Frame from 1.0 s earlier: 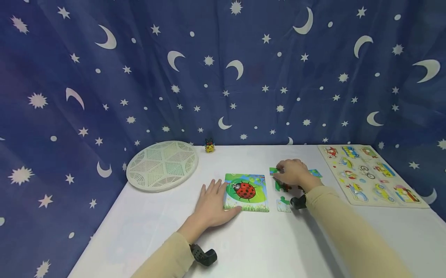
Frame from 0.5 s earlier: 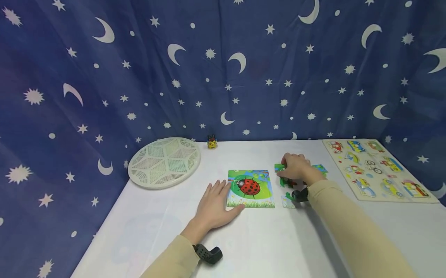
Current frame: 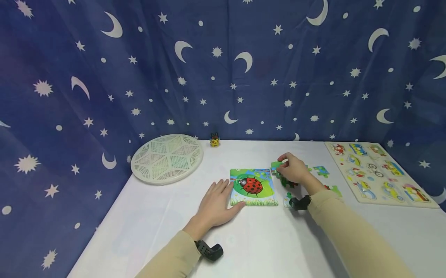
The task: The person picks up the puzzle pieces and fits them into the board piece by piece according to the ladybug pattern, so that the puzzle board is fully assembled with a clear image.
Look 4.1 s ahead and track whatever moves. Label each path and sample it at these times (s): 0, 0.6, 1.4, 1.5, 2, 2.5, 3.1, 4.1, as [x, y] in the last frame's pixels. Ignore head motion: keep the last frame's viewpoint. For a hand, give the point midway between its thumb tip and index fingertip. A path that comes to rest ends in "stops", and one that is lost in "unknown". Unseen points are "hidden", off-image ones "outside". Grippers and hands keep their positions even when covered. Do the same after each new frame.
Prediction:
green and blue corner puzzle piece: [277, 166] [261, 172] [245, 173] [244, 173] [239, 173] stops
right hand: [276, 164] [262, 170] [246, 173] [245, 173] [243, 173] [243, 173] [265, 164] [303, 167]

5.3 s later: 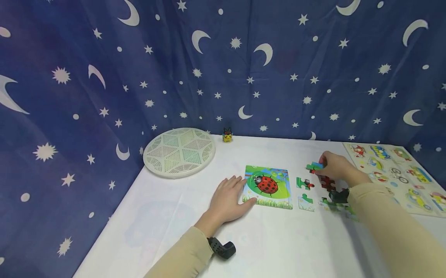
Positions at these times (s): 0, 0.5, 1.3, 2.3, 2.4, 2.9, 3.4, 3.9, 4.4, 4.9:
green and blue edge puzzle piece: [314, 167] [301, 162] [280, 168] [268, 173] stops
right hand: [317, 170] [300, 165] [280, 167] [270, 172] [269, 172] [268, 173] [267, 173] [275, 170] [288, 170] [304, 171]

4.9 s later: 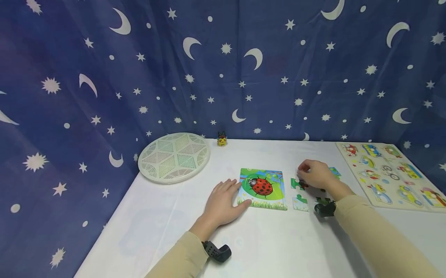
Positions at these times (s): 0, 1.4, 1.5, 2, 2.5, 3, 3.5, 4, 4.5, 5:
blue corner puzzle piece with green leaves: [334, 172] [332, 169] [332, 169] [333, 171] [334, 169] [325, 167] [310, 166] [292, 169] [286, 174] [281, 175]
right hand: [298, 171] [329, 173] [329, 174] [334, 174] [333, 171] [324, 165] [310, 164] [291, 168] [286, 171] [282, 172]

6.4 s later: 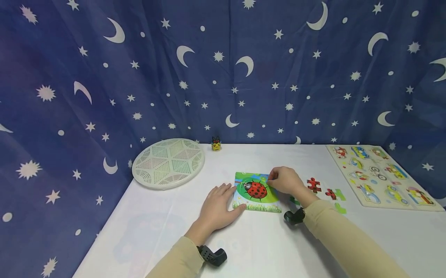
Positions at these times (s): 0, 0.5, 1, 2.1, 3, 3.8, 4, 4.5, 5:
green puzzle piece with ladybug head: [291, 186] [291, 186] [291, 186] [285, 183] [271, 186] [261, 189] [258, 188] [251, 189] [248, 188]
right hand: [268, 181] [274, 176] [288, 181] [288, 182] [272, 185] [264, 186] [262, 187] [254, 187] [250, 186]

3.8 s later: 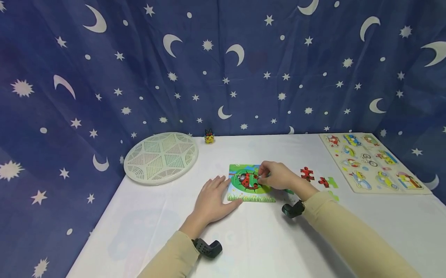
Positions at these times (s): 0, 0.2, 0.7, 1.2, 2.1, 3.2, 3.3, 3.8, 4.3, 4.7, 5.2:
green puzzle piece with ladybug head: [254, 181] [252, 180] [245, 181] [242, 181] [238, 179] stops
right hand: [258, 178] [256, 179] [248, 179] [244, 179] [241, 178] [265, 172] [270, 171] [290, 170] [295, 173] [301, 172] [306, 173]

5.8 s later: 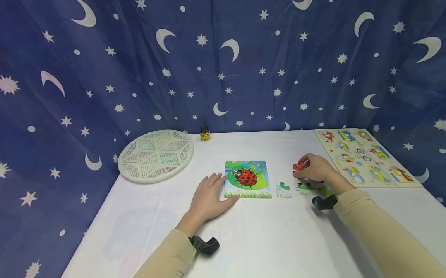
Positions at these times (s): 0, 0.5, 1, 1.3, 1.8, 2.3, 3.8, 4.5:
red black-spotted center puzzle piece: [300, 167] [286, 168] [275, 167] [269, 170] [261, 172] [254, 174] [245, 176] [245, 177]
right hand: [296, 168] [285, 164] [275, 167] [269, 169] [261, 171] [256, 173] [248, 177] [249, 174]

